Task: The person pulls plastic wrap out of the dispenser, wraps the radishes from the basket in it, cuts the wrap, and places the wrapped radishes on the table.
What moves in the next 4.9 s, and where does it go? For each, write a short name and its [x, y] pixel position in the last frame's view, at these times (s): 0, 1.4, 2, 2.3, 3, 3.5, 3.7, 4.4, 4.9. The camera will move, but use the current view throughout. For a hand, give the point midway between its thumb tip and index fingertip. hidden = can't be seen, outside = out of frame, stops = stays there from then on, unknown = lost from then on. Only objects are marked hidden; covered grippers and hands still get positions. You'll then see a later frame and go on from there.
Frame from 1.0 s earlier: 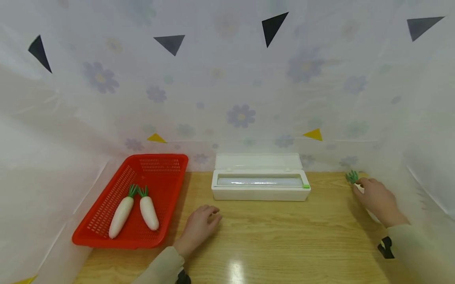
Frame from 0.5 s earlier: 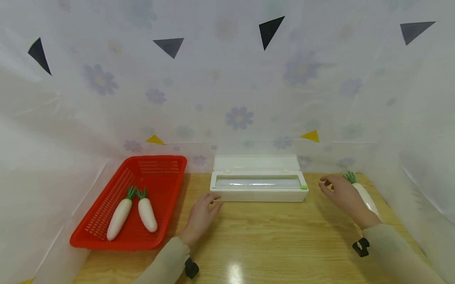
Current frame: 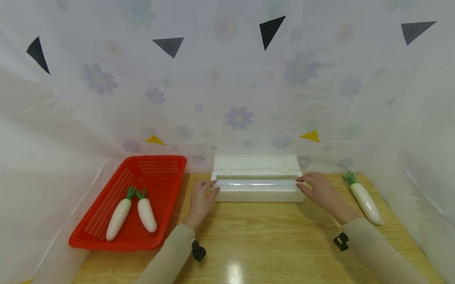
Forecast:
sheet of clear plastic wrap: [257, 185] [255, 185] [256, 184] [256, 182] [256, 180] [256, 178] [256, 177] [256, 174] [256, 172]
left hand: [221, 186] [221, 182] [221, 181] [221, 178] [219, 175] [219, 172] [220, 172] [218, 164] [216, 161]
right hand: [299, 184] [294, 186] [295, 184] [295, 181] [295, 177] [297, 174] [297, 173] [299, 167] [302, 163]

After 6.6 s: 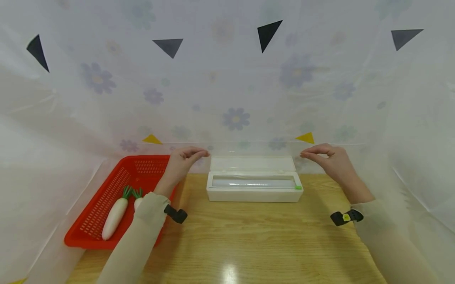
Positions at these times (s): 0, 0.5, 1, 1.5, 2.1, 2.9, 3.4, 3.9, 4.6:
sheet of clear plastic wrap: [255, 167] [255, 171] [255, 187] [256, 205] [254, 219] [254, 222] stops
left hand: [209, 153] [206, 160] [203, 189] [205, 221] [211, 250] [214, 247] [217, 247] [217, 248] [192, 196]
right hand: [305, 155] [309, 163] [316, 194] [314, 229] [301, 254] [297, 250] stops

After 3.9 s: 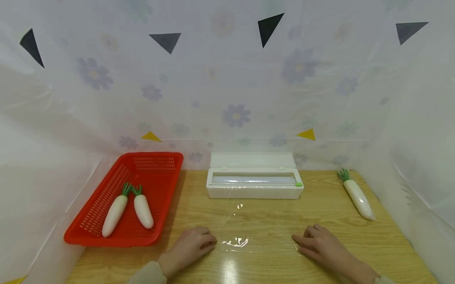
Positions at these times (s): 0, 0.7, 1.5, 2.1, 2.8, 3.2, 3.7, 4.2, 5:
white radish with green leaves: [143, 209] [143, 209] [143, 209] [145, 212] [149, 211] [150, 204] [157, 182] [177, 177] [232, 201]
left hand: [217, 246] [192, 193] [152, 176] [146, 195] [153, 202] [152, 196] [161, 174] [180, 167] [232, 204]

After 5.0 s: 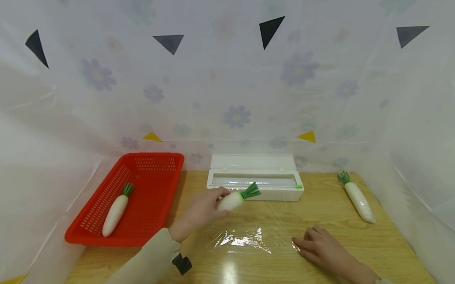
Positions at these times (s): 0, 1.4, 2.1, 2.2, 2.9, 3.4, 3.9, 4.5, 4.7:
white radish with green leaves: [232, 200] [264, 228] [262, 226] [261, 226] [257, 225] [257, 225] [257, 223] stops
sheet of clear plastic wrap: [254, 223] [254, 223] [254, 223] [254, 223] [255, 218] [256, 215] [257, 213] stops
left hand: [233, 205] [264, 227] [261, 226] [258, 226] [243, 251] [239, 242] [235, 220] [232, 214] [231, 211]
right hand: [298, 247] [297, 246] [298, 246] [297, 249] [292, 246] [292, 232] [292, 224] [292, 215] [293, 209]

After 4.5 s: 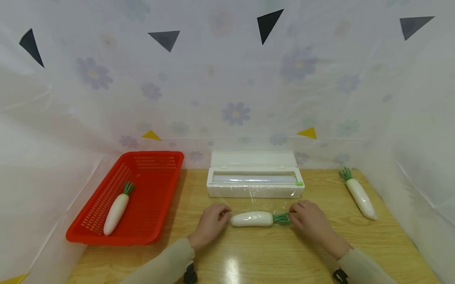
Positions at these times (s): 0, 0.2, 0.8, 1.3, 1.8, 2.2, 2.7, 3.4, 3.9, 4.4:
white radish with green leaves: [256, 219] [256, 219] [256, 218] [256, 214] [256, 211] [256, 206] stops
sheet of clear plastic wrap: [256, 209] [256, 210] [256, 209] [255, 207] [255, 205] [255, 202] stops
left hand: [232, 212] [231, 209] [252, 220] [251, 214] [249, 211] [249, 206] [247, 204] stops
right hand: [292, 213] [293, 207] [267, 219] [265, 214] [268, 208] [268, 207] [268, 204] [268, 204] stops

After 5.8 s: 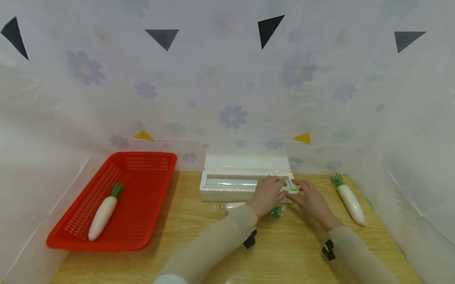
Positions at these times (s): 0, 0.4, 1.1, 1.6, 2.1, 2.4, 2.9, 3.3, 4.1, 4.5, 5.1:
small green slide cutter: [294, 189] [294, 188] [291, 189] [288, 189] [275, 189] [268, 189] [242, 188] [224, 187] [208, 187] stops
left hand: [289, 189] [297, 189] [295, 190] [290, 189] [278, 189] [270, 189] [245, 188] [226, 188] [210, 188] stops

